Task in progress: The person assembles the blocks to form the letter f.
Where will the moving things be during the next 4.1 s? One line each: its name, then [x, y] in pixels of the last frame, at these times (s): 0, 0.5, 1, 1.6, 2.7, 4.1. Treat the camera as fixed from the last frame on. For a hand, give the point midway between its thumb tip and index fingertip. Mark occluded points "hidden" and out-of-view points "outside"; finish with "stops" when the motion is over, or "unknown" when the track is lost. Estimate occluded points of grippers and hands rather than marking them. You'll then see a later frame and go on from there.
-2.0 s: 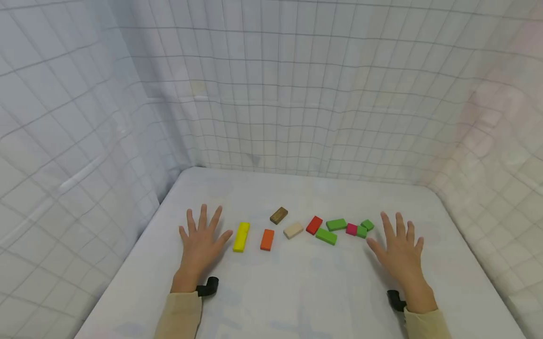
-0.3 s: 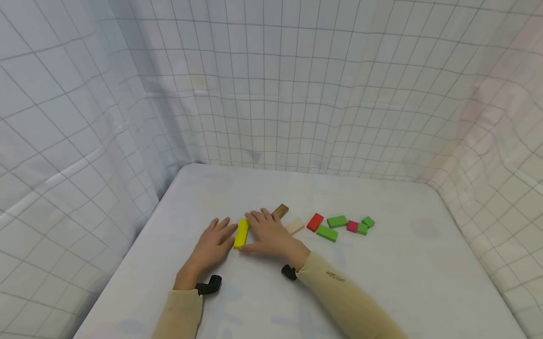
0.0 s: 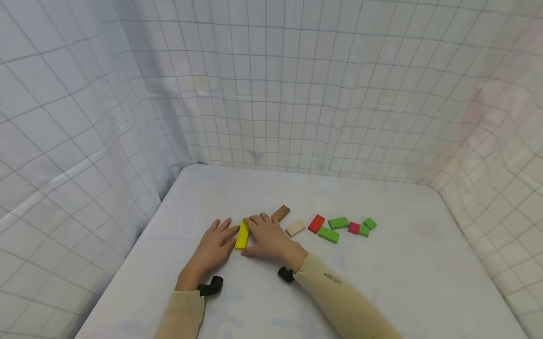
yellow block bar: [243, 234] [243, 234] [246, 231] [259, 229] [285, 252] [286, 253]
left hand: [228, 232] [229, 232] [232, 229] [245, 229] [272, 253] [276, 256]
right hand: [234, 235] [234, 234] [236, 231] [249, 229] [275, 250] [277, 251]

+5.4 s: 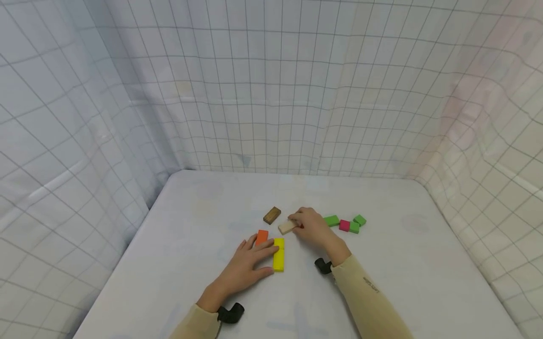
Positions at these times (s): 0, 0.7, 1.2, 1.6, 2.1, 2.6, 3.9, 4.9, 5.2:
pale wooden block: [288, 226] [288, 226] [288, 226] [287, 225] [288, 224] [289, 223] [285, 252] [279, 272] [278, 276]
right hand: [282, 223] [284, 226] [284, 226] [282, 224] [281, 218] [281, 217] [277, 241] [271, 262] [270, 266]

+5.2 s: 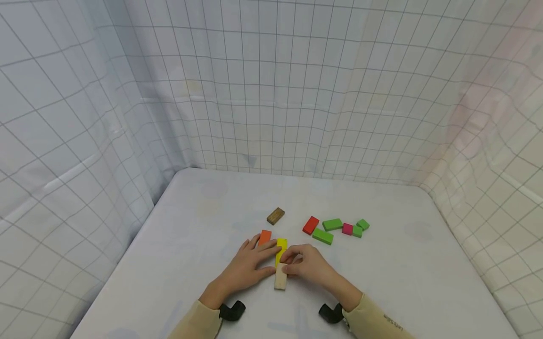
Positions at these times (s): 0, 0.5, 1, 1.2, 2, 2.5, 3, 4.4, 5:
right hand: [273, 266] [272, 266] [272, 266] [272, 266] [271, 265] [274, 266] [274, 266] [270, 212] [270, 214]

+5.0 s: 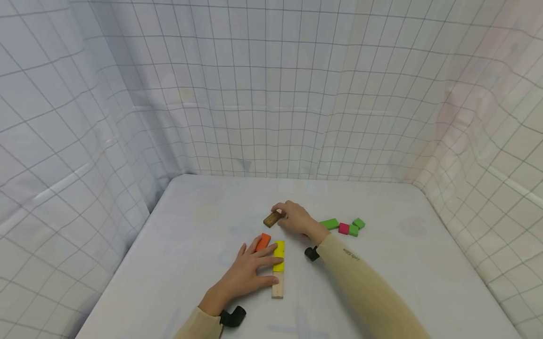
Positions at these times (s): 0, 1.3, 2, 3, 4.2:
brown block: [272, 218] [277, 212] [280, 219] [280, 231] [280, 233]
right hand: [267, 217] [269, 209] [272, 211] [270, 224] [269, 231]

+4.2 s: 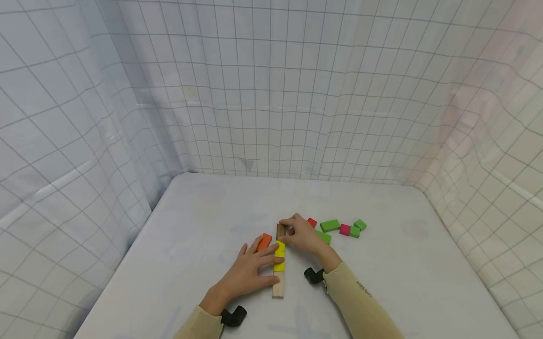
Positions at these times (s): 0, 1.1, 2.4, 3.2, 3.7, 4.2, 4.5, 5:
orange block: [265, 242] [265, 242] [264, 240] [256, 228] [264, 227] [268, 227] stops
left hand: [273, 269] [272, 265] [255, 243] [247, 229] [255, 228] [260, 228] stops
right hand: [270, 230] [270, 229] [276, 250] stops

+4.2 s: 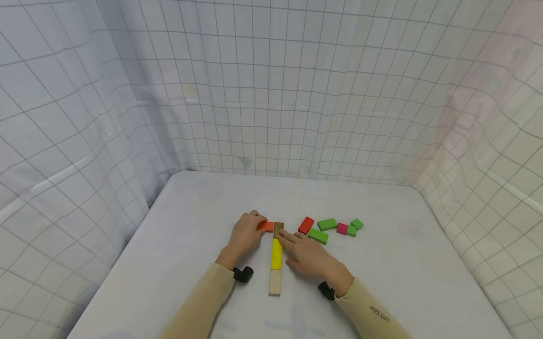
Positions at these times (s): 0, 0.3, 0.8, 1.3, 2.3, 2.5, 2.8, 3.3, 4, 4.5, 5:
red block: [305, 225] [305, 225] [305, 225] [305, 225] [305, 225] [304, 229] [303, 229] [303, 229] [303, 224] [295, 224] [293, 227]
right hand: [273, 249] [273, 249] [273, 249] [272, 248] [289, 229] [291, 231] [292, 231] [292, 232] [291, 226] [283, 226] [282, 229]

